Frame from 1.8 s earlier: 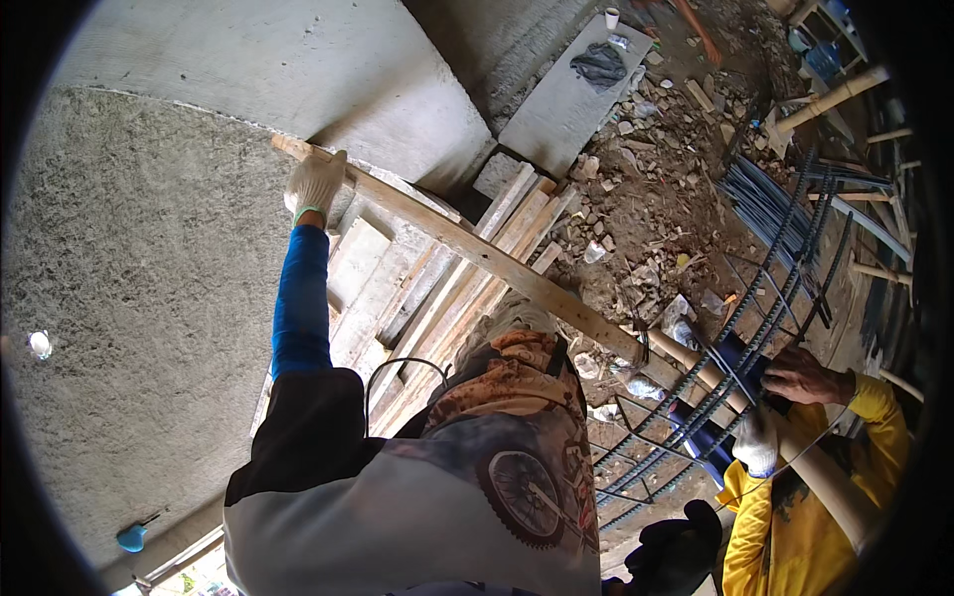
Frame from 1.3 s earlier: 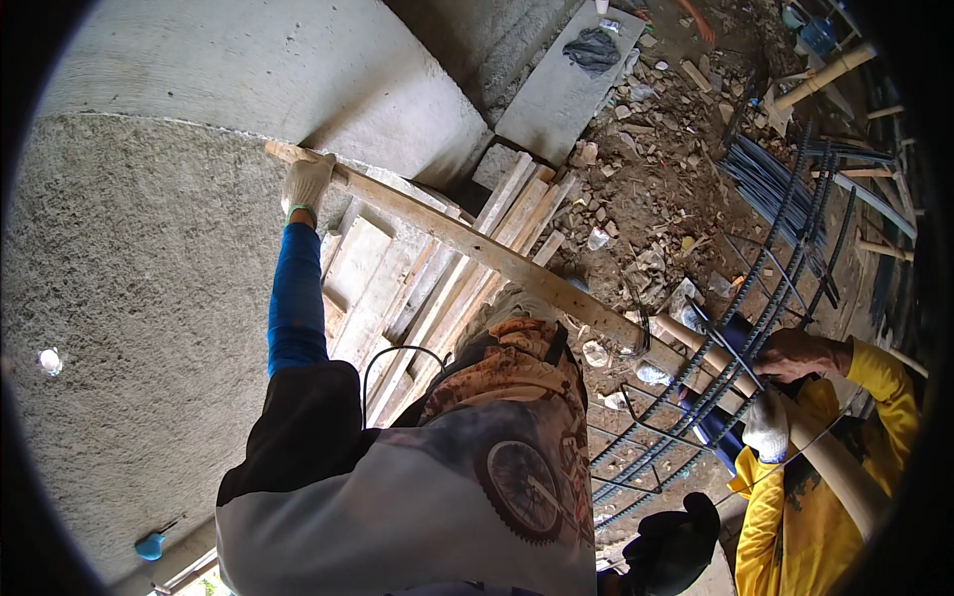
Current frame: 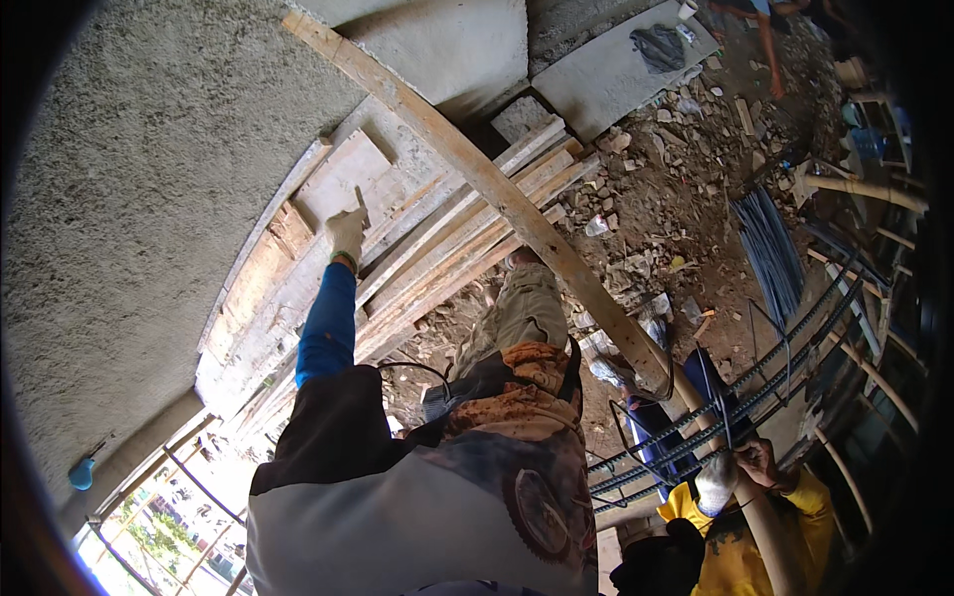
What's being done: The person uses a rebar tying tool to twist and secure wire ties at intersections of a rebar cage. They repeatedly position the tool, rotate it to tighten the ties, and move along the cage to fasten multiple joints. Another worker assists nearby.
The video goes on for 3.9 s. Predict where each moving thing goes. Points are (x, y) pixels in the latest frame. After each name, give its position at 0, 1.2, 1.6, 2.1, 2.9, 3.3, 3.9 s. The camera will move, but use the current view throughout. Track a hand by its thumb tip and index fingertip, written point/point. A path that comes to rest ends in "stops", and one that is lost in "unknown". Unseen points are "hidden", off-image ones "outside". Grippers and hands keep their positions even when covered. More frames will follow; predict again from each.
left hand: (363, 208)/(361, 220) (643, 482)/(656, 472) (670, 566)/(634, 574) (678, 541)/(647, 559) (706, 444)/(676, 458) (708, 435)/(677, 426) (696, 386)/(710, 382)
right hand: (717, 450)/(724, 441) (610, 574)/(615, 554) (537, 592)/(544, 576) (467, 579)/(478, 570) (626, 447)/(642, 443) (623, 430)/(640, 425) (624, 446)/(638, 436)

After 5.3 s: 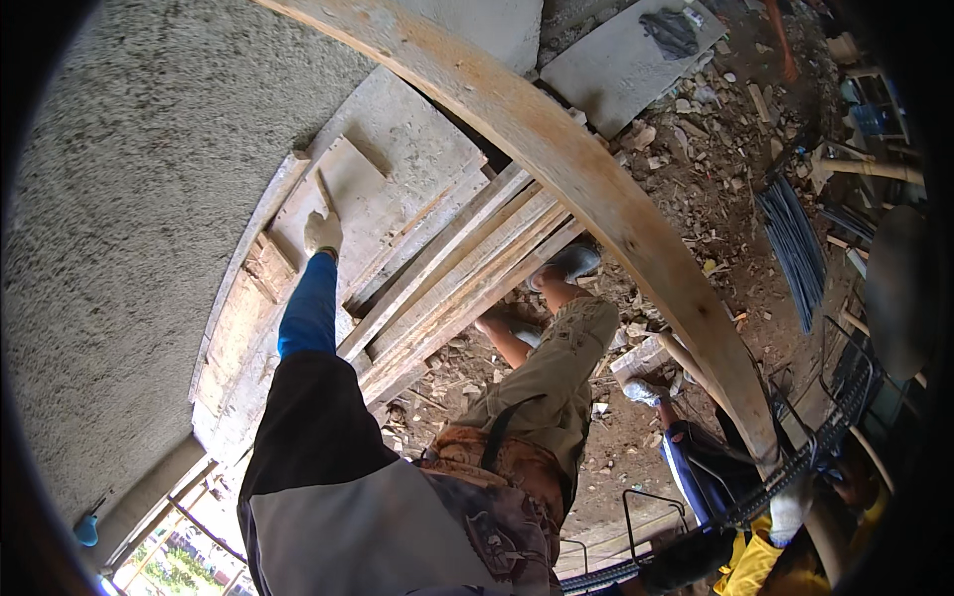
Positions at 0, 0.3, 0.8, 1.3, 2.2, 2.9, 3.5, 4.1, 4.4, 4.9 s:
short wooden stick: (324, 195) (343, 219) (408, 297) (842, 395) (829, 380) (817, 385) (819, 388) stops
left hand: (330, 214)/(320, 217) (318, 202)/(314, 203) (408, 331)/(405, 324) (831, 430)/(818, 423) (835, 393)/(815, 393) (823, 396)/(809, 390) (830, 395)/(814, 390) (835, 393)/(818, 386) (834, 390)/(818, 370) (834, 398)/(821, 385)
right hand: (736, 515)/(756, 509) (692, 549)/(712, 544) (696, 520)/(707, 514) (737, 493)/(741, 490) (749, 476)/(760, 474) (759, 459)/(766, 454) (776, 455)/(793, 441) (754, 490)/(762, 474) (758, 435)/(770, 426) (773, 424)/(776, 420)

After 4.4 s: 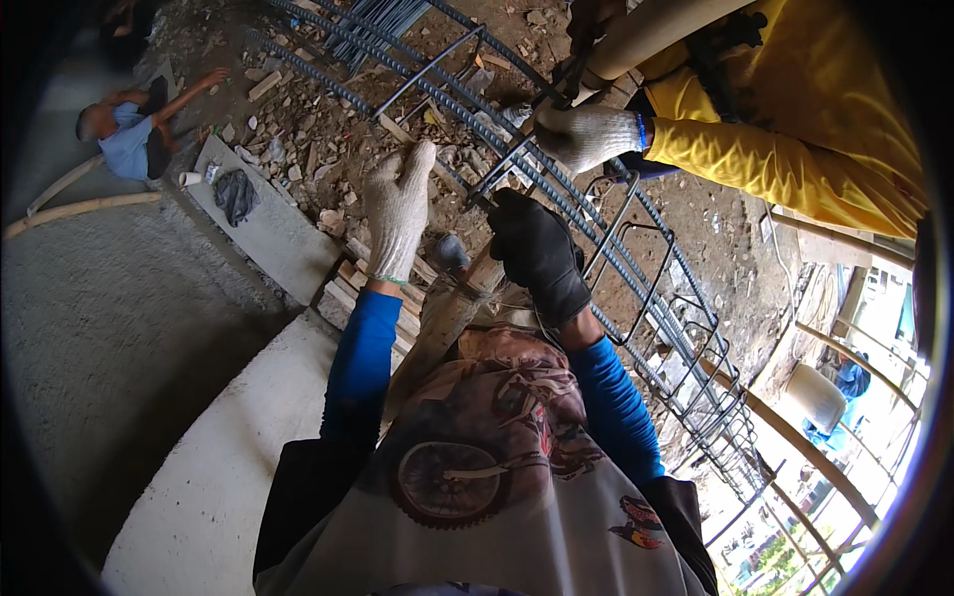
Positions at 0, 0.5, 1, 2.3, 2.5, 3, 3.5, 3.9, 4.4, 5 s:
short wooden stick: (425, 155) (426, 157) (429, 159) (638, 280) (620, 297) (620, 297) hidden hidden hidden hidden
thin tie wire: hidden hidden hidden hidden hidden hidden hidden (502, 229) (505, 259) (500, 243)
rectangular steel stirrup: (501, 167) (501, 166) (507, 163) (495, 153) (511, 156) (510, 156) (493, 157) stops
left hand: (427, 145)/(424, 151) (433, 147)/(434, 153) (433, 149)/(438, 157) (622, 311)/(605, 291) (602, 251)/(596, 246) (464, 214)/(462, 199) (486, 216)/(497, 202) (491, 214)/(500, 202) (495, 212)/(503, 205) (494, 217)/(479, 196)
right hand: (492, 243)/(488, 217) (482, 219)/(481, 209) (481, 200)/(477, 206) (433, 268)/(430, 251) (463, 226)/(464, 220) (491, 212)/(486, 217) (491, 213)/(485, 206) (510, 221)/(505, 206) (508, 344)/(507, 336) (494, 296)/(486, 263)

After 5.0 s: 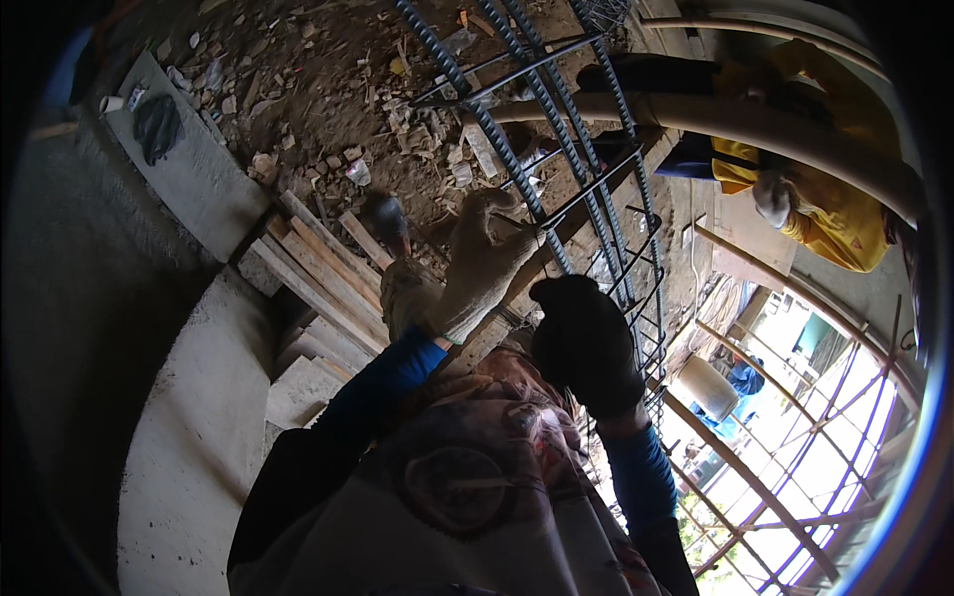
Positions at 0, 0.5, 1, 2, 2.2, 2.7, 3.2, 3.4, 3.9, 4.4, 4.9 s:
thin tie wire: (546, 268) (542, 266) (539, 264) (533, 278) (533, 275) (539, 275) (529, 280) (528, 281) (529, 268) (524, 260) (519, 252)
left hand: (532, 233)/(514, 202) (535, 232)/(527, 217) (533, 231)/(536, 216) (534, 244)/(533, 226) (535, 236)/(530, 218) (534, 236)/(530, 220) (535, 235)/(533, 220) (531, 233)/(530, 218) (525, 234)/(524, 223) (513, 232)/(516, 213) (507, 230)/(507, 212)
right hand: (543, 328)/(540, 293) (533, 290)/(529, 262) (536, 178)/(543, 176) (558, 233)/(578, 236) (562, 226)/(576, 229) (568, 215)/(565, 195) (568, 211)/(566, 194) (684, 252)/(606, 186) (524, 281)/(539, 255) (520, 284)/(535, 251) (512, 294)/(523, 268)

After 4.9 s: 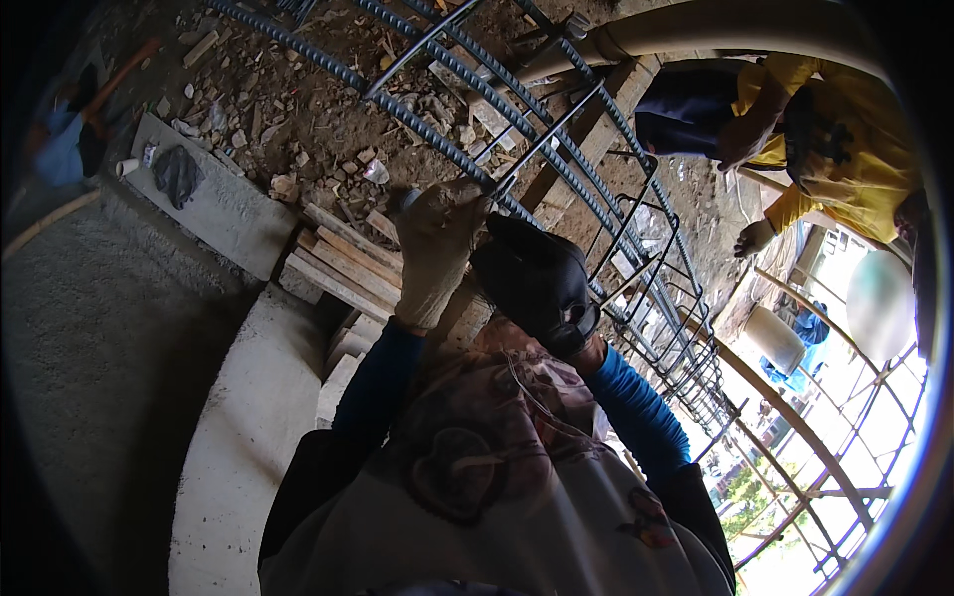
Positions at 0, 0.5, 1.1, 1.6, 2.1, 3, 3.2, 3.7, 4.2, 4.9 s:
thin tie wire: (489, 223) (484, 224) (485, 233) (476, 234) (475, 244) (476, 243) (477, 242) (482, 253) (483, 251) (496, 250)
left hand: (478, 203)/(476, 185) (457, 202)/(460, 180) (483, 208)/(480, 191) (484, 200)/(477, 189) (487, 205)/(477, 188) (489, 205)/(477, 188) (490, 204)/(478, 189) (498, 207)/(487, 186) (494, 213)/(483, 189) (502, 213)/(494, 189)
right hand: (483, 269)/(486, 240) (489, 254)/(494, 223) (499, 262)/(503, 242) (487, 255)/(486, 236) (539, 235)/(538, 207) (494, 216)/(506, 206) (496, 210)/(506, 195) (584, 186)/(552, 164) (530, 201)/(500, 190) (512, 208)/(521, 209)

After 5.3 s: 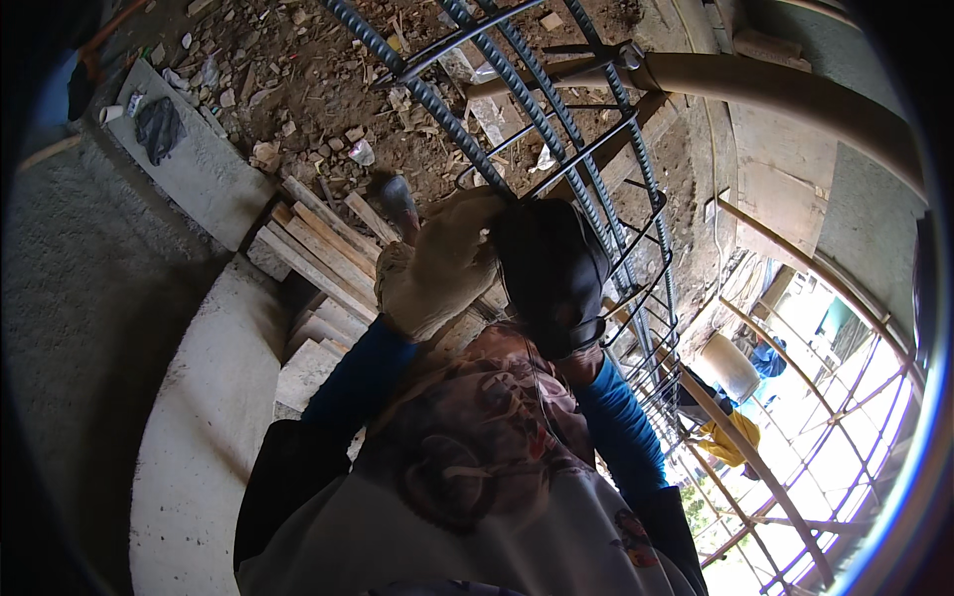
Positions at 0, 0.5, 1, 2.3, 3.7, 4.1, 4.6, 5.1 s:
thin tie wire: (499, 256) (512, 229) (511, 216) (521, 207) (495, 227) (502, 219) (470, 183) (419, 157)
left hand: (502, 231)/(508, 204) (492, 232)/(500, 205) (493, 215)/(495, 200) (516, 214)/(516, 193) (495, 206)/(509, 191) (511, 207)/(510, 198) (467, 206)/(452, 192) (415, 191)/(410, 173)
right hand: (508, 242)/(510, 221) (527, 253)/(527, 214) (523, 254)/(523, 223) (547, 247)/(532, 206) (477, 290)/(489, 246) (423, 272)/(424, 244) (491, 387)/(475, 353) (571, 413)/(552, 389)

